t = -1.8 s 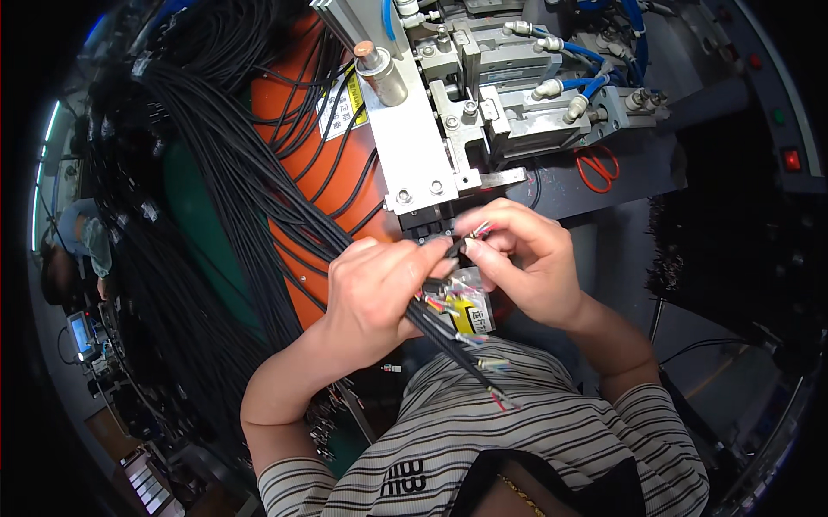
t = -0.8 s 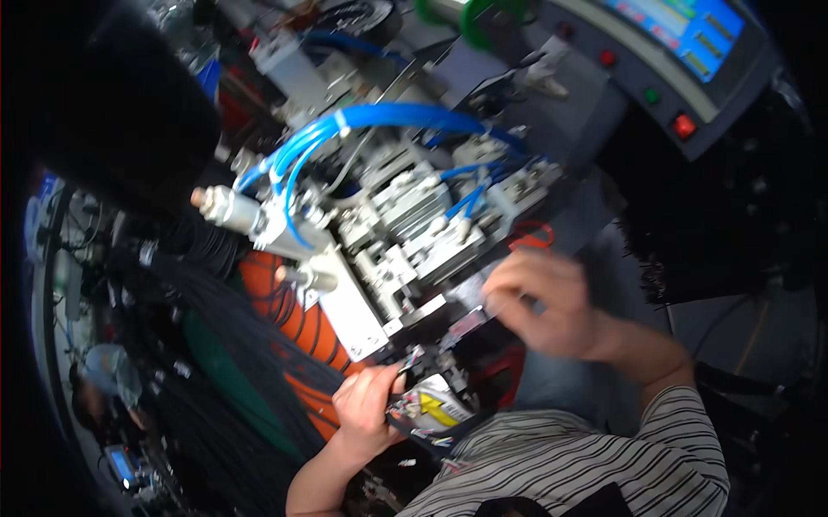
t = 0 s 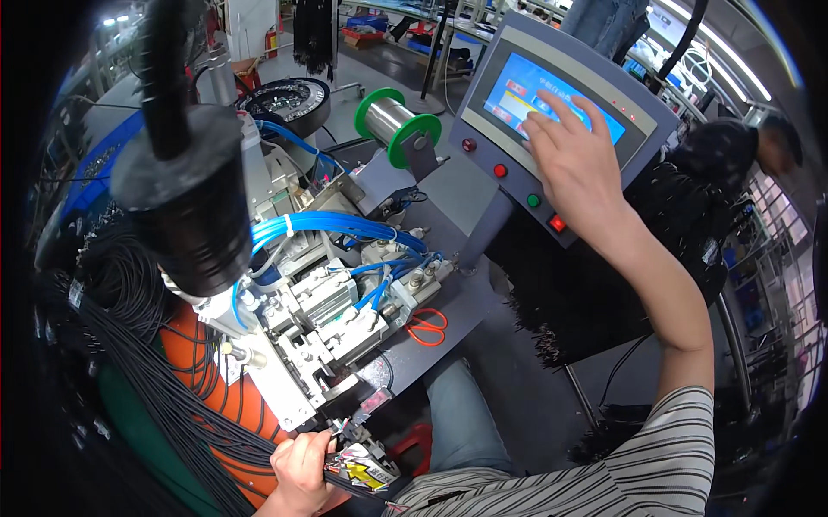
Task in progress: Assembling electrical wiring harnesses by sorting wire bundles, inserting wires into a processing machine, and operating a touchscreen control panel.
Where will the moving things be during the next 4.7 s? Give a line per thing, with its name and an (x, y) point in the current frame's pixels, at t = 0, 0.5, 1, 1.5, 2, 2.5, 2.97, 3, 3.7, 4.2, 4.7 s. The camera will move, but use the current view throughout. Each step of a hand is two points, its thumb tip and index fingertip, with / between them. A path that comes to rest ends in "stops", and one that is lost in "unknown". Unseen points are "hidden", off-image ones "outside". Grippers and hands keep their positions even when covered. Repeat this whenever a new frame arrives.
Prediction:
bundle of black cables with colored wire ends: (259, 450) (260, 456) (259, 449) (258, 451) (260, 449) (265, 454) (268, 455) (268, 455) (264, 453) (242, 456) (243, 452)
left hand: (331, 446)/(329, 437) (333, 454)/(330, 440) (342, 452)/(331, 430) (344, 450)/(330, 440) (347, 457)/(336, 443) (334, 464)/(330, 429) (337, 459)/(338, 427) (336, 458)/(337, 426) (336, 458)/(334, 425) (306, 470)/(308, 448) (309, 462)/(308, 441)
right hand: (543, 146)/(534, 123) (482, 161)/(474, 143) (355, 430)/(336, 417) (350, 427)/(330, 423) (351, 425)/(341, 422) (353, 422)/(355, 418) (352, 423)/(350, 417) (352, 424)/(350, 417) (347, 417)/(343, 412) (447, 308)/(446, 302) (555, 140)/(543, 115)

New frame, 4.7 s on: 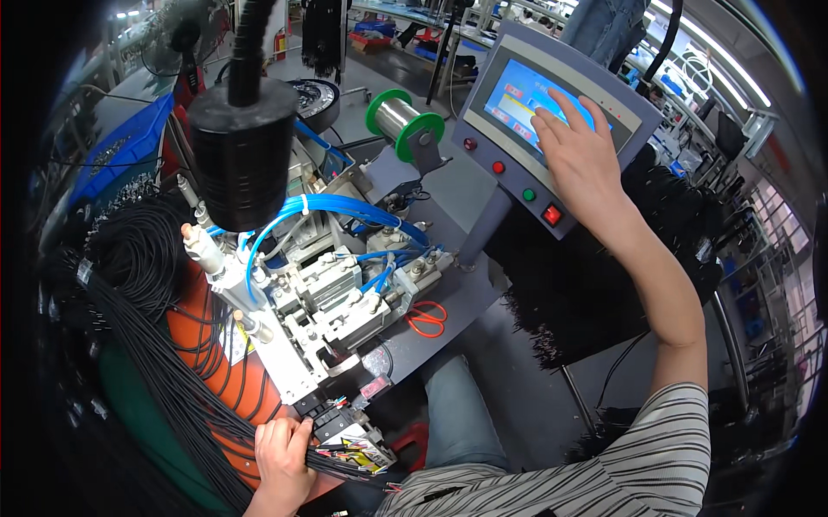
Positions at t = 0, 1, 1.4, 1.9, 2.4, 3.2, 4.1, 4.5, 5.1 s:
bundle of black cables with colored wire ends: (243, 433) (251, 427) (258, 427) (259, 428) (261, 432) (261, 430) (258, 426) (262, 425) (265, 432)
left hand: (308, 446)/(308, 425) (336, 441)/(320, 415) (342, 442)/(329, 416) (336, 435)/(324, 420) (338, 435)/(329, 420) (347, 440)/(336, 425) (347, 437)/(333, 421) (343, 440)/(333, 422) (346, 440)/(337, 428)
right hand: (549, 141)/(538, 119) (342, 411)/(327, 399) (346, 402)/(337, 407) (348, 417)/(327, 401) (348, 406)/(333, 412) (353, 416)/(338, 414) (351, 407)/(336, 407) (349, 407)/(335, 406) (351, 410)/(343, 408)

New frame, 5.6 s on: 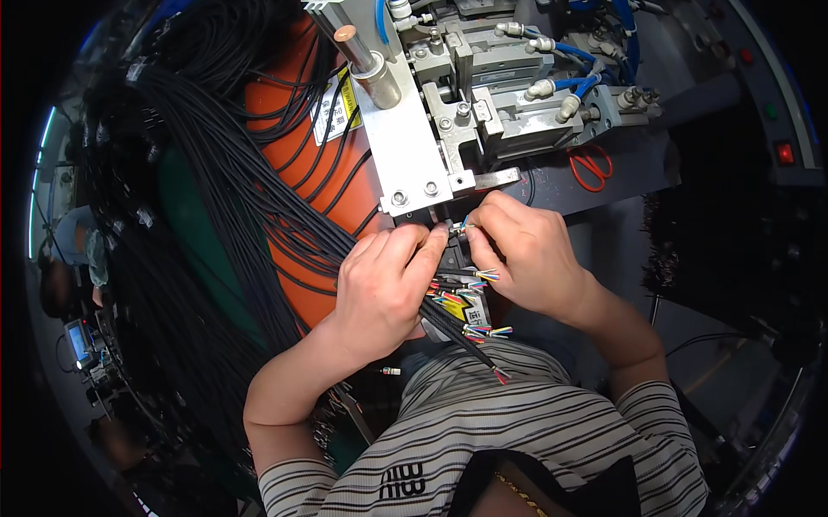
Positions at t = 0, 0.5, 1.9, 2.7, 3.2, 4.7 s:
left hand: (429, 278)/(444, 229) (425, 294)/(446, 230) (439, 271)/(433, 247) (442, 266)/(442, 238) (444, 267)/(442, 243) (441, 264)/(433, 239)
right hand: (473, 232)/(479, 228) (474, 235)/(474, 226) (469, 243)/(460, 218) (466, 250)/(464, 222) (467, 251)/(470, 219) (463, 251)/(460, 236)

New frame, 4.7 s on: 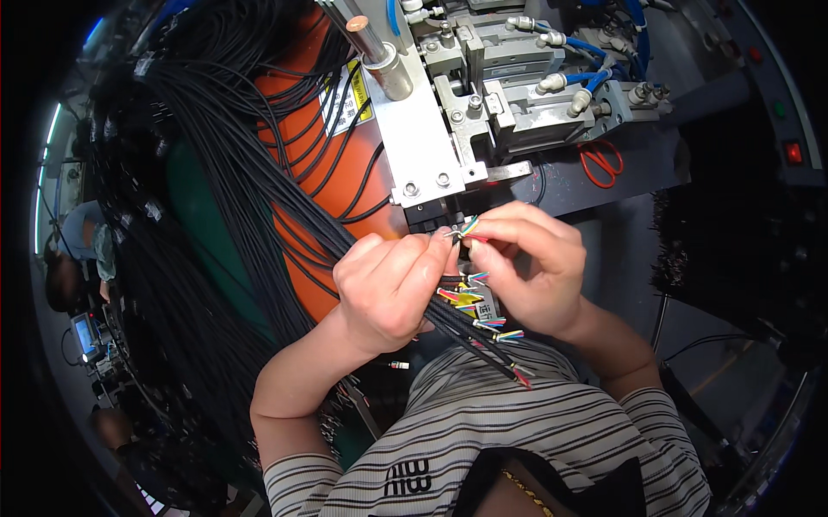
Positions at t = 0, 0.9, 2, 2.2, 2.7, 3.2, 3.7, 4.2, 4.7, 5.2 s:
bundle of black cables with colored wire ends: (333, 238) (338, 239) (350, 242) stops
left hand: (451, 258)/(444, 234) (454, 265)/(443, 242) (444, 276)/(465, 226) (448, 265)/(464, 228) (447, 276)/(469, 227) (448, 276)/(469, 227) (448, 278)/(469, 227) (448, 282)/(467, 227) (448, 266)/(465, 226) (449, 277)/(467, 228)
right hand: (473, 245)/(471, 230) (475, 241)/(460, 230) (492, 232)/(487, 227) (482, 225)/(481, 217) (480, 214)/(478, 205) (485, 229)/(483, 216) (484, 225)/(482, 211) (487, 223)/(485, 216) (487, 218)/(481, 200) (485, 227)/(485, 215)

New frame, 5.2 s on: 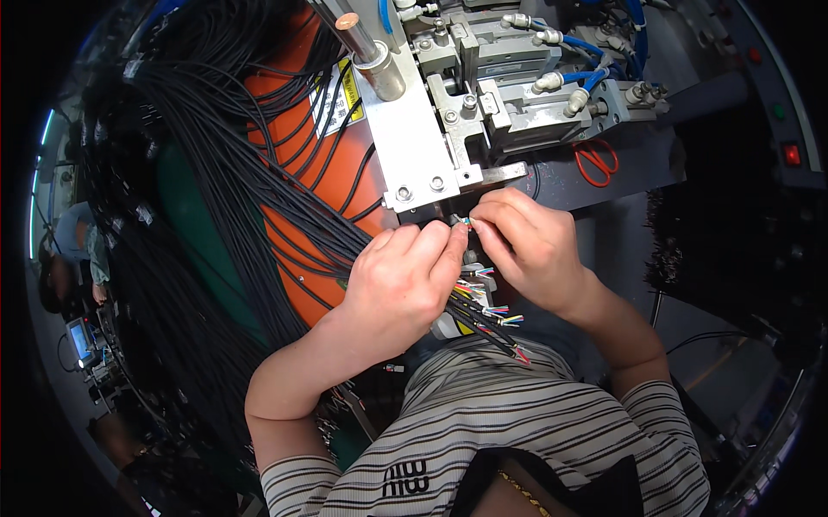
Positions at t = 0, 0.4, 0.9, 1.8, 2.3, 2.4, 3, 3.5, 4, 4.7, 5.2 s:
bundle of black cables with colored wire ends: (345, 242) (324, 231) (322, 238) (339, 232) (341, 224) (339, 226) (346, 237) (350, 238) (353, 235) (312, 233) (325, 239)
left hand: (443, 277)/(461, 228) (406, 270)/(431, 230) (434, 275)/(433, 251) (468, 280)/(451, 255) (445, 284)/(441, 268) (440, 288)/(439, 271) (432, 281)/(451, 223) (431, 289)/(462, 227) (446, 269)/(459, 232) (402, 261)/(405, 230) (437, 282)/(437, 245)
right hand: (480, 226)/(479, 214) (473, 224)/(478, 219) (479, 250)/(460, 235) (486, 239)/(462, 229) (473, 254)/(456, 246) (471, 257)/(454, 252) (482, 231)/(486, 228) (478, 231)/(484, 227) (478, 221)/(476, 212) (479, 233)/(473, 213) (476, 236)/(457, 230)

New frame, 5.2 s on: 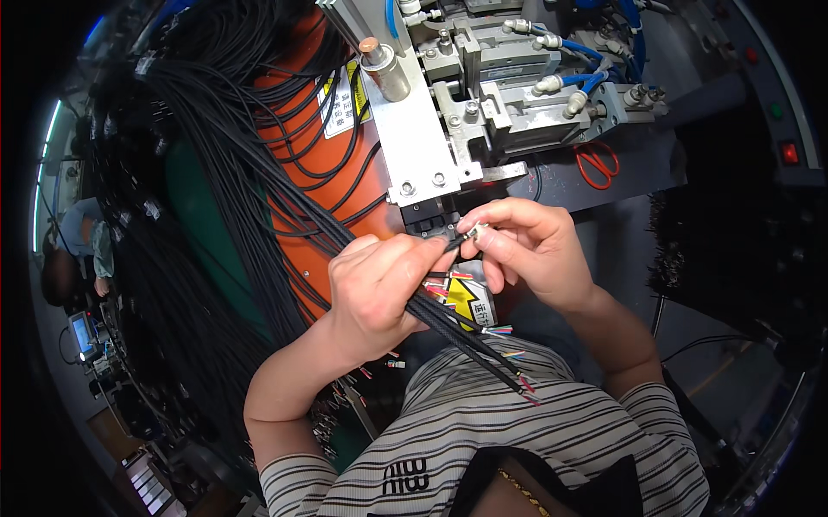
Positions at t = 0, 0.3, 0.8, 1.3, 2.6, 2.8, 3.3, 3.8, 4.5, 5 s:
bundle of black cables with colored wire ends: (331, 233) (335, 224) (341, 218) (338, 225) (341, 219) (340, 220) (343, 220) (337, 229) (343, 231) (350, 232)
left hand: (439, 278)/(440, 241) (442, 274)/(452, 233) (433, 248)/(435, 238) (435, 251)/(435, 240) (450, 247)/(446, 232) (448, 245)/(450, 231) (455, 246)/(452, 231) (449, 255)/(443, 243) (445, 254)/(450, 229) (443, 279)/(467, 225)
right hand: (478, 233)/(460, 227) (470, 237)/(460, 223) (694, 146)/(702, 125) unknown

